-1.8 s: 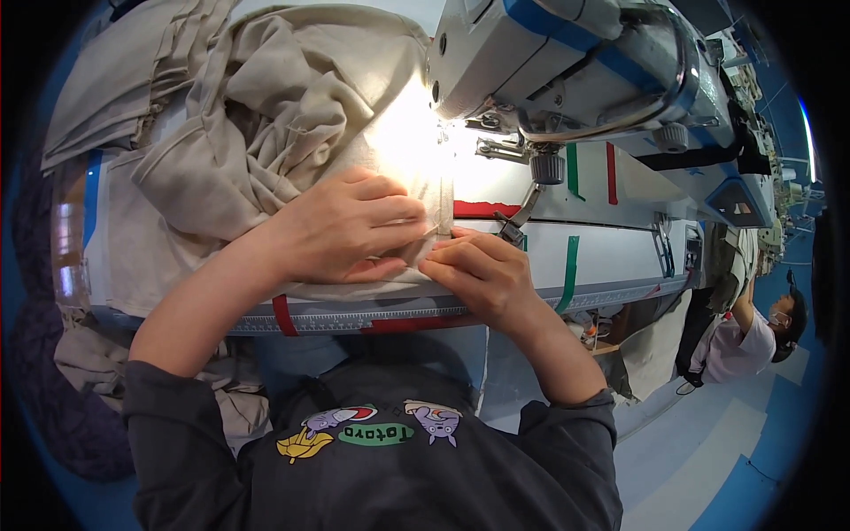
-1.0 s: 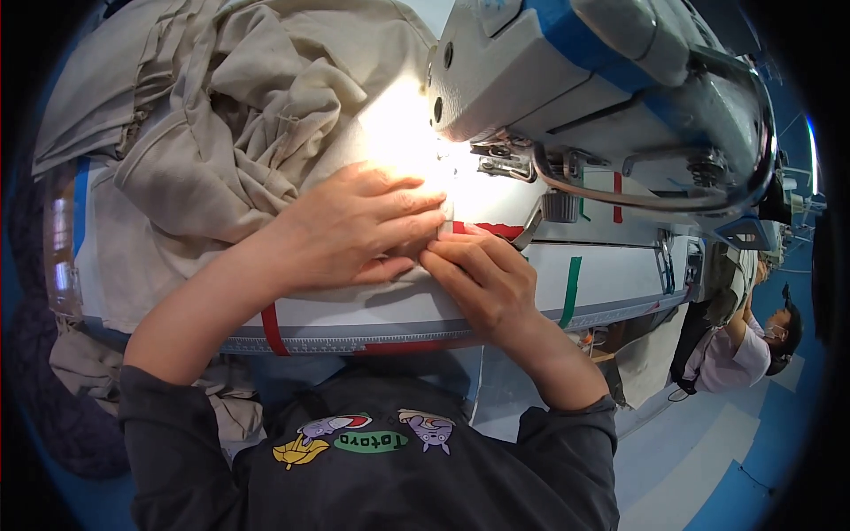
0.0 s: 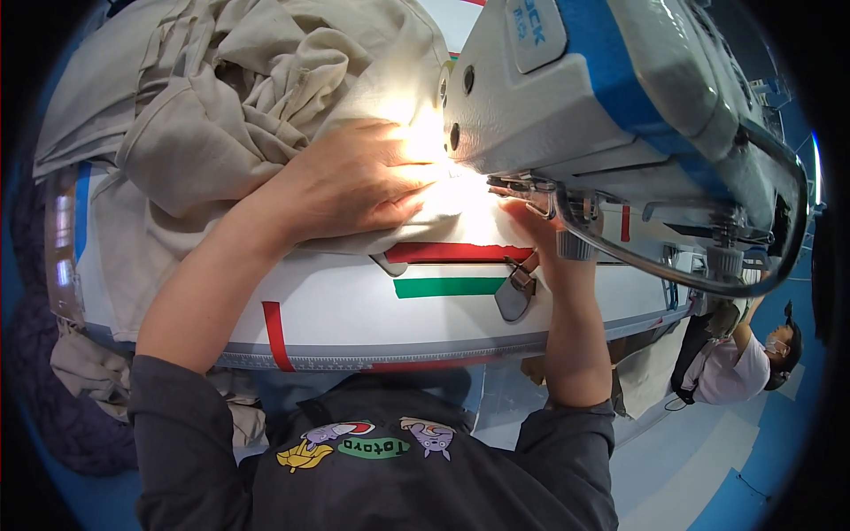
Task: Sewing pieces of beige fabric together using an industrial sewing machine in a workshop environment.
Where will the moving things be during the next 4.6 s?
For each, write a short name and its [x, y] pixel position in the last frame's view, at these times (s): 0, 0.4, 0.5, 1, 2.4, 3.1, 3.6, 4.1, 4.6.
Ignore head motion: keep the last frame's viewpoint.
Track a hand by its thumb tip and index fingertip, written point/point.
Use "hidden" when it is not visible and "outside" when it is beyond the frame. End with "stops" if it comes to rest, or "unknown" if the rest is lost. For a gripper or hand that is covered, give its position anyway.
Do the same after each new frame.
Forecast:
beige fabric garment: [272, 119] [272, 114] [261, 114] [261, 134] [331, 321] [290, 293] [248, 452] [269, 285] [308, 285]
metal swing-arm seam guide: [515, 292] [515, 292] [515, 292] [543, 301] [543, 293] stops
left hand: [414, 198]/[439, 175] [422, 199]/[446, 176] [417, 196]/[443, 172] [171, 190]/[155, 162] [295, 366]/[296, 349] [270, 147]/[267, 115] unknown
right hand: [518, 217]/[518, 190] [567, 188]/[570, 165] [530, 195]/[542, 182] [538, 232]/[549, 234] [413, 257]/[432, 256] [375, 241]/[389, 236] [449, 433]/[430, 422] [493, 281]/[500, 274] [506, 305]/[501, 288]

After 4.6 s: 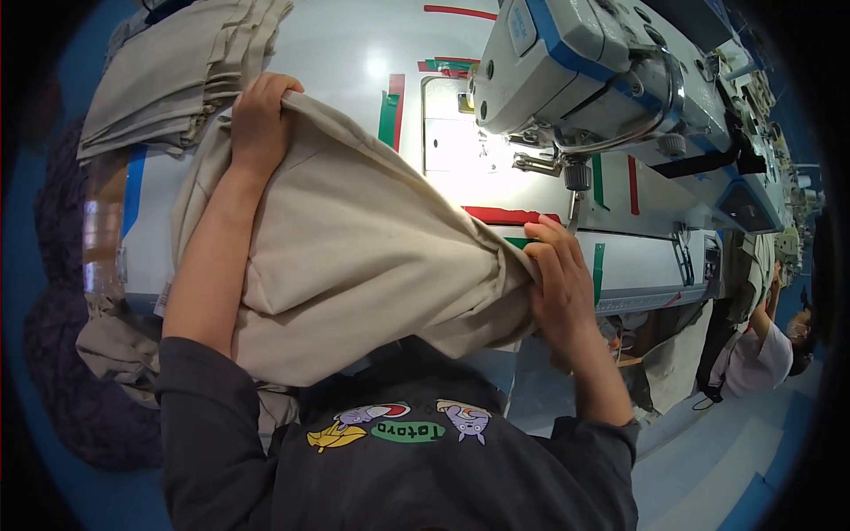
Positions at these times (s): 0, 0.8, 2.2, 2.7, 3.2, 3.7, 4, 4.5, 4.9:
beige fabric garment: [359, 252] [397, 254] [394, 241] [361, 216] [354, 205] [351, 210] [368, 234] [359, 206] [358, 200]
left hand: [287, 98]/[295, 89] [340, 140]/[352, 120] [303, 121]/[318, 99] [387, 45]/[388, 29] [381, 378]/[402, 365] [359, 294]/[367, 285] [408, 312]/[392, 297] [441, 254]/[461, 214] [447, 273]/[474, 214]
right hand: [534, 276]/[529, 257] [604, 241]/[606, 230] [625, 251]/[622, 227] [472, 277]/[458, 268] [487, 225]/[480, 223] [482, 210]/[480, 210] [481, 231]/[480, 230] [586, 271]/[589, 254] [517, 254]/[510, 233]

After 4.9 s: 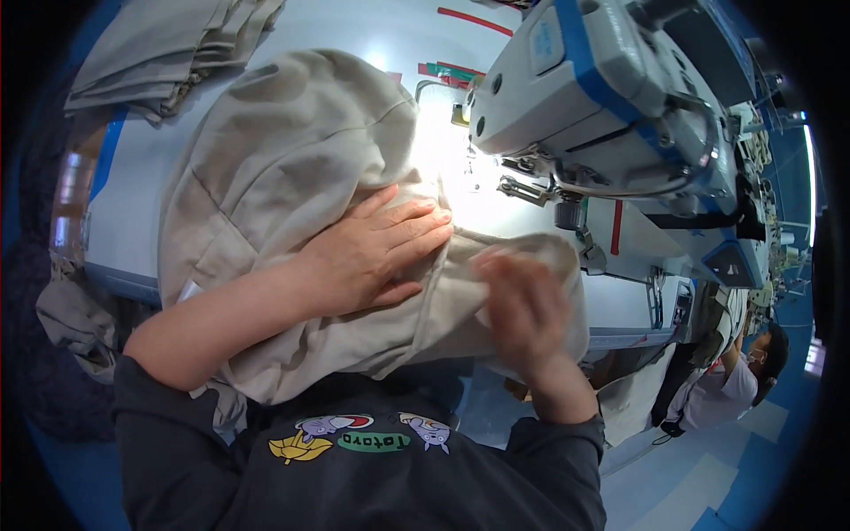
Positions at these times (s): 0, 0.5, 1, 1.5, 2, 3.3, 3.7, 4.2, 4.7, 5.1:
beige fabric garment: [325, 199] [325, 188] [325, 173] [317, 166] [317, 169] [341, 195] [356, 181] [379, 195] [368, 177] [361, 156]
left hand: [410, 289]/[446, 231] [408, 276]/[452, 216] [414, 252]/[457, 191] [420, 228]/[453, 181] [419, 215]/[450, 176] [440, 303]/[458, 221] [443, 244]/[434, 247] [442, 98]/[440, 85] [446, 86]/[425, 75] [444, 68]/[422, 60]
right hand: [487, 278]/[482, 255] [470, 250]/[463, 226] [484, 238]/[467, 212] [480, 219]/[467, 192] [513, 214]/[508, 187] [468, 353]/[465, 337] [447, 319]/[439, 307] [446, 303]/[434, 292] [453, 277]/[443, 265] [460, 253]/[445, 239]

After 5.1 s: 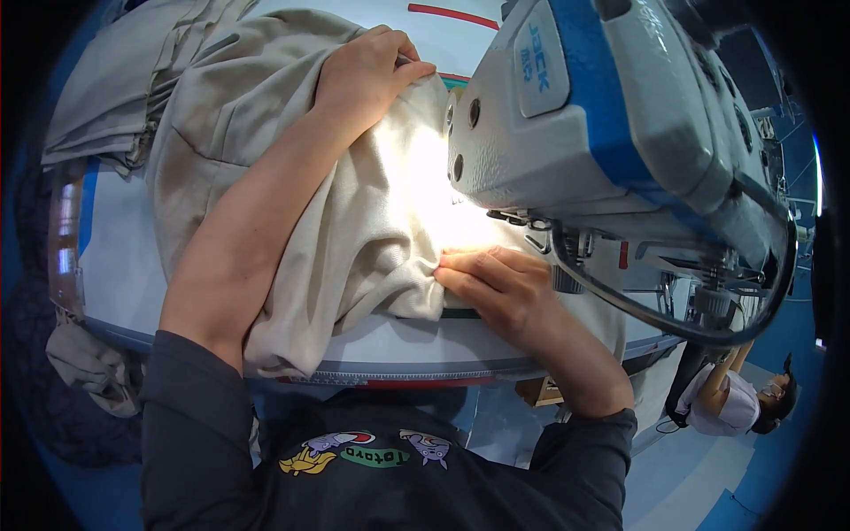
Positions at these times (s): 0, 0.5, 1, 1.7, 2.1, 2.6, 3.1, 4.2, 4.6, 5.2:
beige fabric garment: [345, 186] [332, 176] [429, 301] [503, 492] [371, 373] [298, 266] [320, 178] [317, 138] [310, 134] [274, 173]
left hand: [431, 72]/[406, 64] [442, 211]/[436, 113] [184, 72]/[194, 3] [414, 293]/[436, 269] [421, 307]/[441, 282] [401, 305]/[445, 271] [420, 265]/[444, 239] [429, 273]/[428, 219] [427, 266]/[426, 215] [425, 241]/[426, 218]
right hand: [459, 286]/[442, 275] [464, 281]/[452, 263] [459, 255]/[461, 246] [462, 306]/[455, 289] [477, 291]/[475, 284] [471, 299]/[455, 274] [480, 265]/[467, 245] [516, 205]/[517, 187] [514, 207]/[519, 188] [505, 208]/[512, 192]

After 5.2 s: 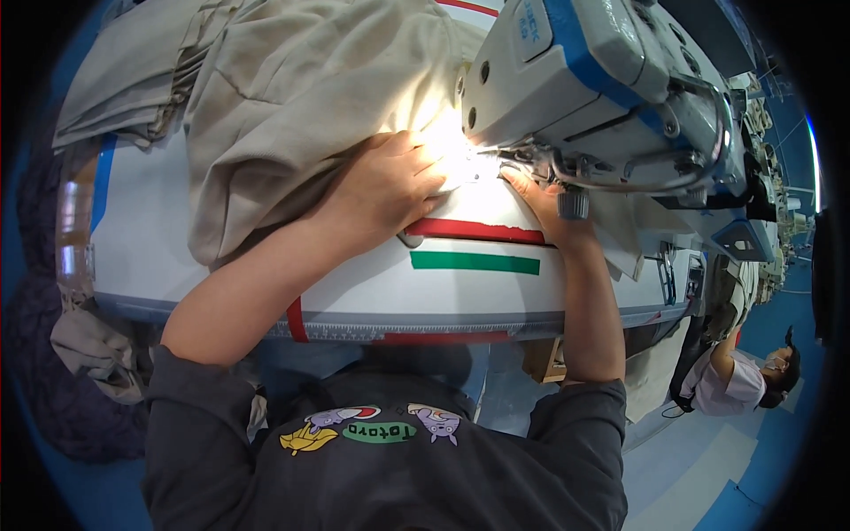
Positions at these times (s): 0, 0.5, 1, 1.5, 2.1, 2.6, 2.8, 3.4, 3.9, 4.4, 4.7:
beige fabric garment: [319, 106] [68, 449] [44, 346] [75, 360] [76, 352] [87, 405] stops
beige fabric garment: hidden hidden [182, 356] [182, 356] [182, 356] [189, 350] [137, 383] [63, 417] [149, 270] [138, 346] [161, 335]
left hand: [433, 203]/[434, 181] [190, 358]/[184, 319] [50, 358]/[42, 355] [97, 344]/[80, 368] [116, 289]/[103, 288] [165, 333]/[171, 328] [127, 377]/[133, 362] unknown
right hand: [505, 177]/[512, 164] [531, 311]/[526, 309] [468, 268]/[463, 263] [457, 264]/[452, 257] [423, 280]/[407, 274] [375, 290]/[353, 290] [347, 291]/[323, 286] [196, 342]/[193, 290] [262, 389]/[225, 385] [216, 342]/[195, 319] [253, 295]/[219, 279]

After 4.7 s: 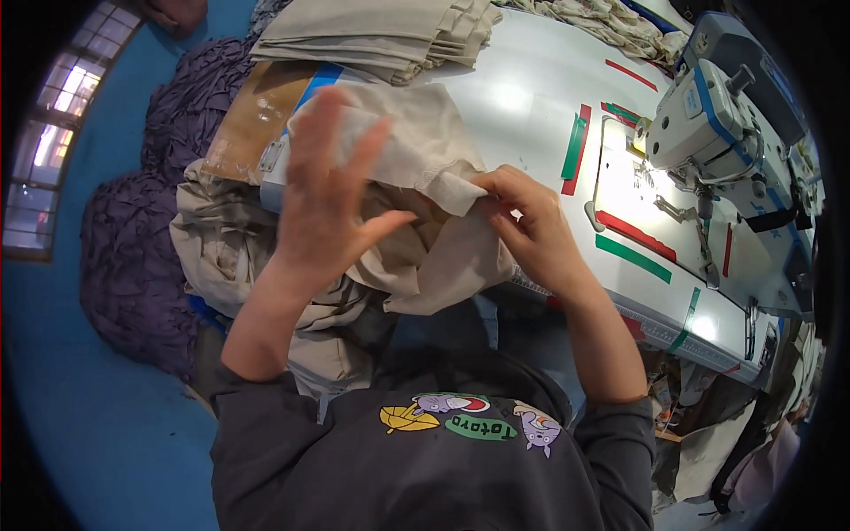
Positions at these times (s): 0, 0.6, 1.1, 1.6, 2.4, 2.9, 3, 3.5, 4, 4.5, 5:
beige fabric garment: [418, 192] [533, 248] [484, 242] [486, 161] [331, 167] [392, 124] [384, 93] [319, 40] [443, 144] [471, 131] [519, 141]
left hand: [401, 199]/[399, 154] [576, 387]/[579, 380] [295, 137]/[327, 131] [455, 274]/[479, 234] [166, 93]/[196, 55] [158, 144]/[162, 131] [151, 145]/[160, 129] [95, 129]/[101, 104] [413, 242]/[420, 201] [510, 146]/[520, 130] [491, 82]/[498, 75]
right hand: [487, 213]/[470, 187] [466, 249]/[458, 209] [638, 206]/[594, 145] [576, 36]/[516, 11] [480, 208]/[477, 186] [613, 45]/[602, 19] [618, 35]/[602, 14] outside [568, 91]/[565, 81] [502, 240]/[489, 195] [519, 229]/[516, 212]

